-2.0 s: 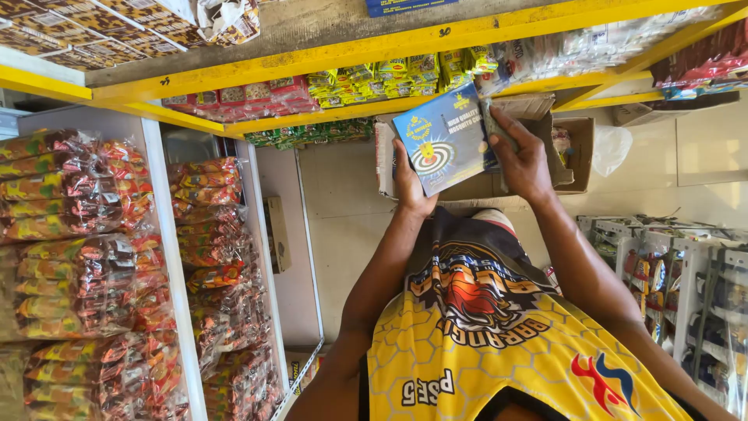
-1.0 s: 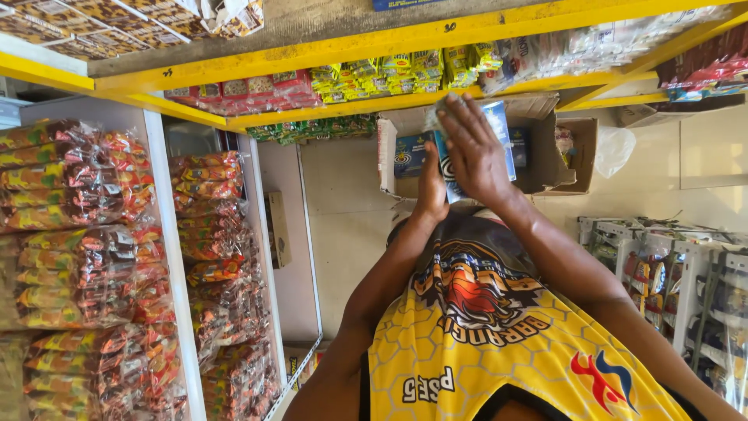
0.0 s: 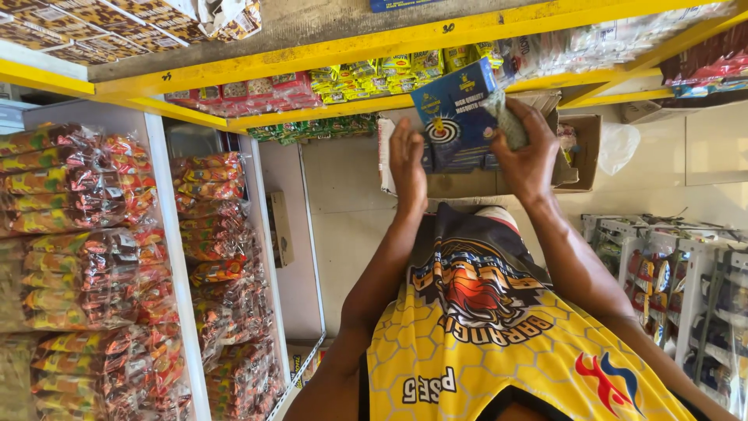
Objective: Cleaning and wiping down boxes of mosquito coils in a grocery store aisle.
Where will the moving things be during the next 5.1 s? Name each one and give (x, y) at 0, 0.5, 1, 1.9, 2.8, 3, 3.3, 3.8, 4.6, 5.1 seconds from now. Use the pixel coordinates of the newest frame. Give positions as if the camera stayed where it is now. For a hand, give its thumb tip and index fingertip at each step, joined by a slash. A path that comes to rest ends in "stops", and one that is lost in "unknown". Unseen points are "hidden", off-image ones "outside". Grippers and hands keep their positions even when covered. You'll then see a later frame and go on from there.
blue mosquito coil box: (457, 112) (450, 129) (446, 140) (450, 137) (446, 147) (442, 146) (448, 143) (446, 144) (451, 139) (459, 145)
small grey-green wiping cloth: (507, 122) (425, 152) (468, 109) (436, 116) hidden hidden hidden hidden (450, 134) (442, 132)
left hand: (415, 135)/(401, 118) (395, 141)/(425, 125) (393, 145)/(431, 121) (394, 143)/(425, 126) (389, 147)/(426, 129) (384, 145)/(423, 126) (394, 141)/(429, 126) (390, 142)/(426, 126) (401, 136)/(437, 125) (449, 157)/(443, 153)
right hand: (498, 134)/(504, 100) (430, 174)/(419, 146) (483, 127)/(473, 96) (430, 158)/(421, 125) (440, 138)/(437, 102) (444, 158)/(432, 120) (445, 150)/(436, 119) (437, 166)/(428, 121) (451, 161)/(446, 116) (452, 175)/(440, 130)

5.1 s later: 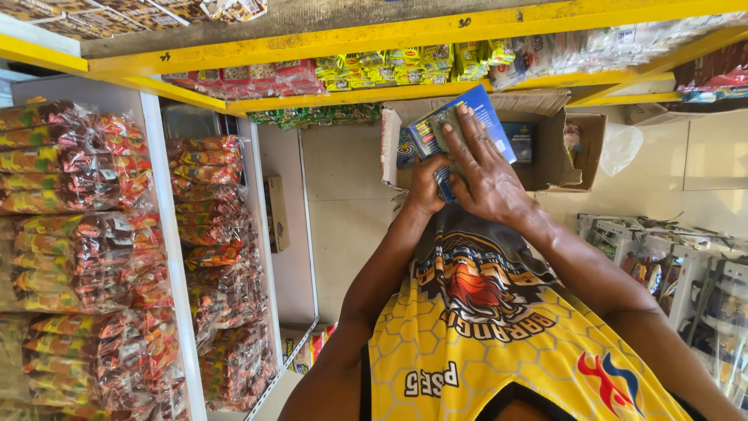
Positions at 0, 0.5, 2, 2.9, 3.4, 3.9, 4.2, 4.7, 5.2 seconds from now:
blue mosquito coil box: (462, 141) (462, 148) (452, 147) (442, 132) (461, 137) (470, 142) (448, 139) (483, 165) (484, 171)
small grey-green wiping cloth: (446, 129) (481, 105) (486, 97) (468, 128) (450, 140) (464, 113) (487, 117) (513, 91) (483, 123)
left hand: (451, 154)/(445, 150) (431, 140)/(462, 130) (401, 143)/(436, 122) (380, 142)/(411, 121) (400, 137)/(439, 122) (408, 138)/(446, 122) (387, 142)/(420, 120) (429, 147)/(471, 135) (436, 138)/(471, 138)
right hand: (453, 173)/(444, 127) (487, 140)/(473, 103) (483, 130)/(469, 100) (480, 155)/(464, 136) (466, 158)/(444, 137) (468, 139)/(454, 113) (491, 137)/(486, 107) (520, 114)/(519, 78) (494, 134)/(478, 118)

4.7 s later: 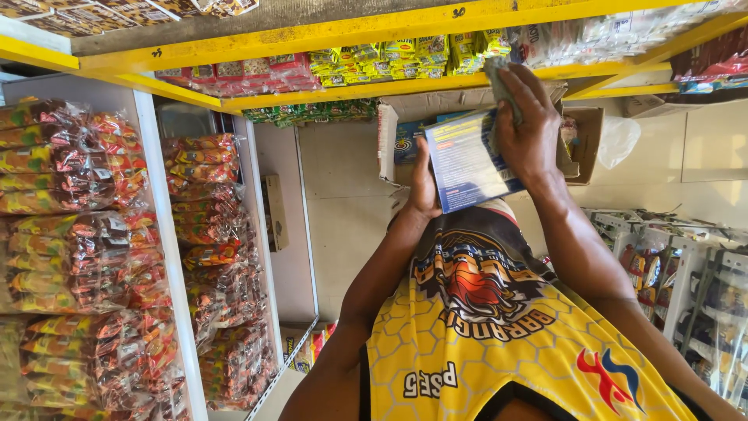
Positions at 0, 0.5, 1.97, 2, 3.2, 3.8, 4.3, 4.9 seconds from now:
blue mosquito coil box: (472, 160) (474, 166) (435, 117) (442, 123) (473, 134) (465, 131) stops
small grey-green wiping cloth: (499, 84) (471, 117) (463, 106) (460, 101) (434, 142) (446, 130) (456, 125) (445, 133)
left hand: (417, 143)/(460, 130) (425, 133)/(460, 133) (380, 118)/(422, 98) (386, 121)/(433, 100) (408, 123)/(455, 123) (405, 128)/(449, 115) (407, 128)/(447, 117) (401, 131)/(442, 119)
right hand: (507, 107)/(504, 70) (482, 128)/(465, 113) (476, 137)/(466, 104) (477, 129)/(466, 94) (434, 173)/(421, 146) (457, 152)/(444, 122) (463, 145)/(454, 121) (440, 160)/(435, 129)

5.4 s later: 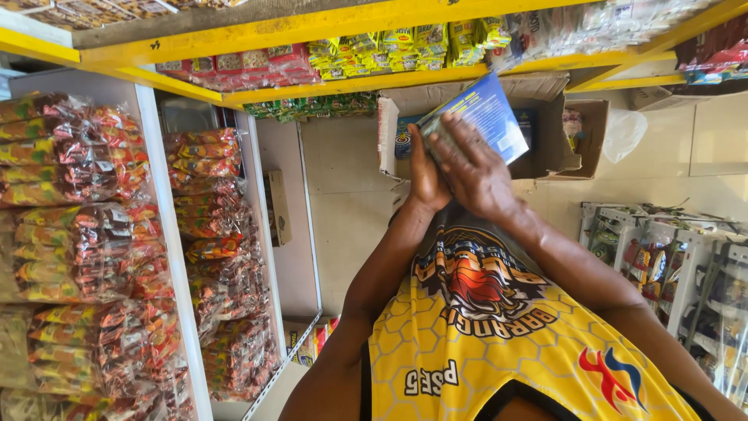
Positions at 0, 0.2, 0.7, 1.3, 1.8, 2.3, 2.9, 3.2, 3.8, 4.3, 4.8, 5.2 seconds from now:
blue mosquito coil box: (472, 131) (465, 140) (468, 140) (468, 145) (473, 128) (468, 138) (476, 123) (487, 135) (471, 135) (485, 161) (491, 135) (490, 121)
small grey-green wiping cloth: (436, 134) (481, 95) (474, 107) (474, 106) (431, 137) (484, 91) (443, 131) (499, 108) (463, 176) (514, 111) (490, 149) (485, 128)
left hand: (408, 132)/(445, 119) (403, 132)/(455, 113) (404, 125)/(455, 115) (406, 129)/(457, 120) (410, 121)/(445, 114) (407, 130)/(461, 109) (413, 117)/(450, 110) (425, 117)/(470, 110) (406, 148)/(451, 138) (423, 173)/(469, 136) (421, 165)/(456, 132) (417, 137)/(455, 112)
right hand: (439, 164)/(430, 135) (476, 127)/(473, 94) (466, 135)/(461, 103) (469, 133)/(461, 102) (437, 166)/(420, 139) (483, 125)/(471, 91) (442, 160)/(435, 133) (484, 144)/(486, 106) (471, 199)/(453, 175) (504, 149)/(505, 114) (483, 192)/(476, 153) (471, 182)/(473, 130)

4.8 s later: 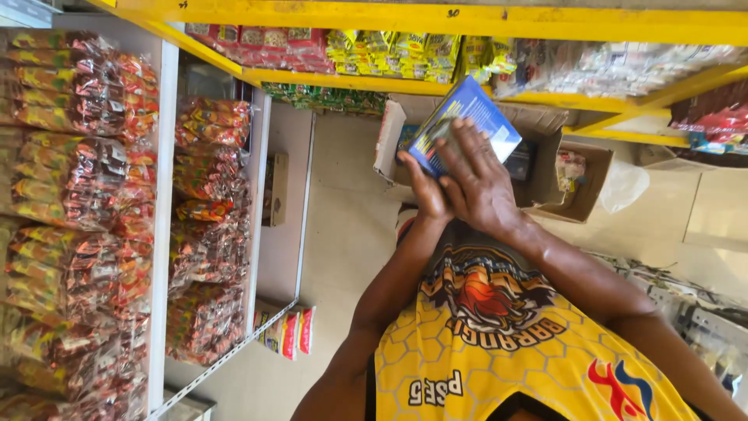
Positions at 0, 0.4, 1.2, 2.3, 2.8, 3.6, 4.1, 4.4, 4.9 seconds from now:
blue mosquito coil box: (464, 136) (463, 122) (452, 107) (449, 122) (441, 120) (453, 122) (448, 127) (448, 115) (432, 104)
small grey-green wiping cloth: (449, 138) (447, 119) (440, 97) (468, 84) (469, 69) (472, 81) (484, 75) (424, 126) (425, 149)
left hand: (395, 152)/(433, 129) (394, 125)/(434, 109) (382, 108)/(421, 97) (388, 105)/(432, 100) (384, 104)/(428, 95) (392, 98)/(441, 99) (392, 106)/(442, 102) (376, 110)/(415, 101) (357, 101)/(399, 95)
right hand: (438, 178)/(436, 140) (429, 167)/(436, 119) (415, 147)/(425, 97) (439, 127)/(452, 84) (446, 107)/(458, 66) (447, 123)/(459, 81) (457, 110)/(472, 75) (415, 162)/(413, 129) (429, 173)/(415, 159)

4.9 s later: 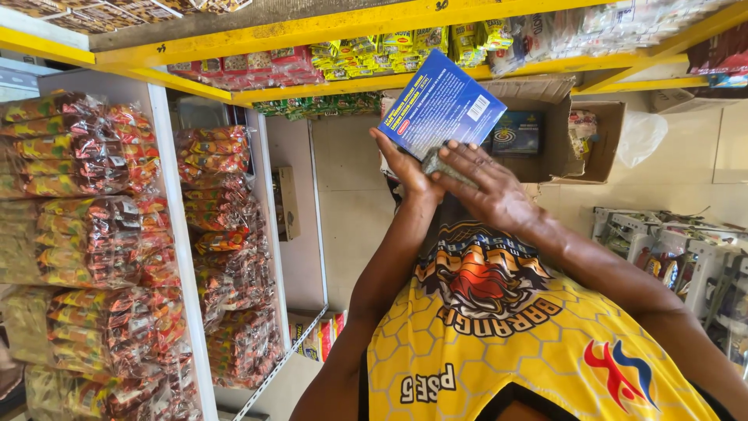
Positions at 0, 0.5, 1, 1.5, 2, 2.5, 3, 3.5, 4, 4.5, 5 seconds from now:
blue mosquito coil box: (442, 111) (451, 117) (457, 116) (461, 118) (462, 125) (462, 133) (462, 135) (464, 134) (464, 132) (470, 135) (436, 134)
small grey-green wiping cloth: (444, 165) (451, 146) (442, 152) (436, 147) (443, 139) (439, 127) (454, 116) (431, 140) (426, 143) (427, 139) (444, 145)
left hand: (363, 123)/(405, 106) (367, 120)/(414, 99) (380, 129)/(415, 105) (388, 131)/(426, 114) (392, 128)/(436, 113) (391, 134)/(433, 117) (383, 136)/(430, 115) (390, 137)/(428, 118) (397, 135)/(437, 116) (407, 135)/(443, 120) (360, 135)/(404, 113)
right hand: (452, 188)/(435, 176) (455, 175)/(442, 154) (446, 187)/(437, 156) (437, 198)/(428, 155) (431, 195)/(424, 138) (436, 177)/(426, 130) (446, 166)/(440, 118) (431, 186)/(420, 140) (430, 187)/(415, 150) (434, 179)/(419, 146) (444, 177)/(432, 148)

